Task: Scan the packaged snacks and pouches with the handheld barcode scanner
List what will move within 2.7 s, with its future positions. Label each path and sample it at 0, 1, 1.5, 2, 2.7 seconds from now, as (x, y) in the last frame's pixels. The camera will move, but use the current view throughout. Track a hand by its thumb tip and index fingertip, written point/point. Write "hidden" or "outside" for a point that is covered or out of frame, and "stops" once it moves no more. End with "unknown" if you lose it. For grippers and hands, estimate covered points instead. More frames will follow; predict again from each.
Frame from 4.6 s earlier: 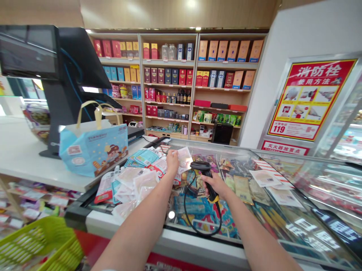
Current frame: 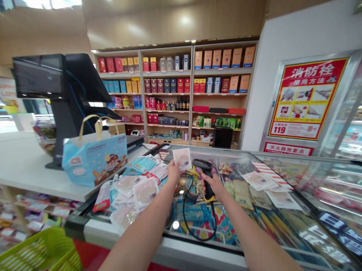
black and yellow barcode scanner: (206, 175) (204, 181) (253, 178) (283, 183) (242, 180)
clear white snack packet: (182, 159) (180, 162) (229, 168) (261, 176) (263, 180)
left hand: (179, 162)/(179, 159) (178, 163)/(179, 164) (226, 170)/(223, 165) (251, 179)/(243, 168) (189, 184)/(185, 174)
right hand: (200, 175)/(202, 176) (196, 181)/(200, 184) (243, 173)/(249, 178) (269, 177)/(276, 184) (233, 177)/(239, 182)

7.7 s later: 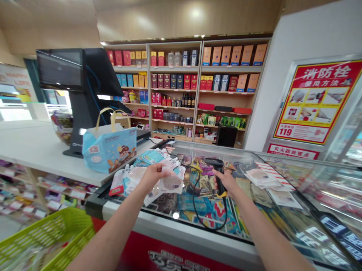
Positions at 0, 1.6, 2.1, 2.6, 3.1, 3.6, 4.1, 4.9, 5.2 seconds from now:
black and yellow barcode scanner: (218, 172) (211, 176) (260, 173) (289, 183) (262, 177) (214, 171) (208, 176) stops
clear white snack packet: (171, 182) (188, 163) (237, 163) (264, 177) (260, 176) (256, 175) stops
clear white snack packet: hidden (142, 173) (142, 173) (142, 173) (142, 173) (145, 177) (142, 178) (186, 155) (187, 158)
left hand: (169, 173)/(166, 172) (182, 157)/(184, 158) (230, 160)/(227, 156) (260, 166)/(257, 162) (223, 162)/(221, 160) (158, 166)/(152, 161) (145, 180)/(136, 173) (179, 154)/(180, 154) (180, 156)/(181, 155)
right hand: (210, 171)/(215, 174) (205, 175)/(210, 178) (251, 169)/(255, 174) (278, 177)/(280, 182) (253, 172)/(256, 177) (206, 168)/(211, 173) (201, 173)/(205, 178) stops

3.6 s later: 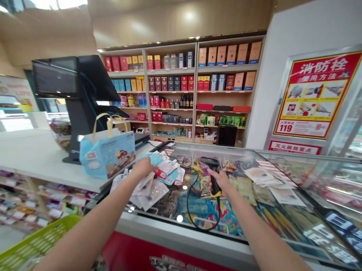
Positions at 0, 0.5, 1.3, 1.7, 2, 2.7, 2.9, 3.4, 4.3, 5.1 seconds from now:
black and yellow barcode scanner: (213, 172) (208, 178) (208, 175) (208, 177) (208, 178) (234, 172) (262, 171) (277, 175) (226, 164) (210, 172)
clear white snack packet: (144, 181) (141, 182) (185, 157) (186, 160) (186, 160) (222, 162) (234, 163) (262, 167) (255, 174) (255, 174)
clear white snack packet: hidden hidden (141, 183) (141, 183) (141, 183) (141, 183) (141, 183) (141, 183) (142, 185) (186, 157)
left hand: (157, 169)/(151, 164) (144, 184)/(135, 178) (179, 156)/(179, 156) (180, 158)/(180, 157) (180, 159)/(180, 158) unknown
right hand: (205, 169)/(211, 174) (200, 175)/(204, 179) (202, 174)/(205, 178) (201, 176)/(204, 177) (202, 176)/(206, 181) (226, 169)/(231, 173) (252, 166)/(256, 171) (268, 169)/(271, 173) (218, 161)/(222, 165) (203, 171)/(208, 174)

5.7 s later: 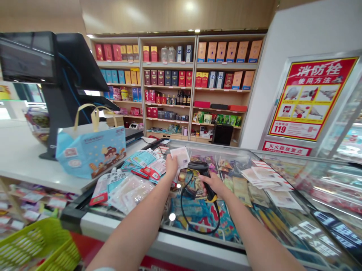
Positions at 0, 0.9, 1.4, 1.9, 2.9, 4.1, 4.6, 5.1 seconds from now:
black and yellow barcode scanner: (204, 176) (241, 173) (288, 182) (274, 181) (209, 176) (209, 177) (214, 173) (265, 180)
clear white snack packet: (180, 157) (211, 163) (256, 168) (254, 175) (254, 175) (254, 175) (254, 175) hidden
clear white snack packet: (137, 195) (137, 195) (137, 195) (137, 195) (145, 198) (188, 157) (195, 162) hidden
left hand: (175, 156)/(175, 156) (208, 162)/(206, 158) (254, 171)/(244, 161) (238, 170)/(231, 161) (139, 201)/(139, 193) (184, 162)/(184, 158) (194, 164)/(191, 160) unknown
right hand: (197, 176)/(200, 178) (233, 169)/(237, 174) (277, 176)/(281, 182) (262, 177)/(265, 181) (201, 173)/(206, 177) (201, 176)/(207, 181) (207, 171)/(211, 175) (255, 177)/(260, 179)

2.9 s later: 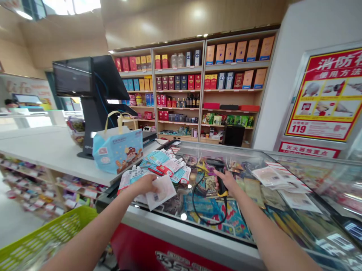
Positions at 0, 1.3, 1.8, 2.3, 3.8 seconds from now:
black and yellow barcode scanner: (219, 174) (219, 175) (224, 172) (276, 179) (214, 171)
clear white snack packet: (161, 191) (198, 157) (205, 161) hidden (254, 176)
left hand: (156, 193)/(156, 187) (195, 161)/(194, 157) (204, 163)/(201, 160) unknown
right hand: (211, 171)/(216, 175) (211, 174)/(217, 179) (216, 169)/(221, 173) (265, 176)/(271, 178) (206, 168)/(210, 172)

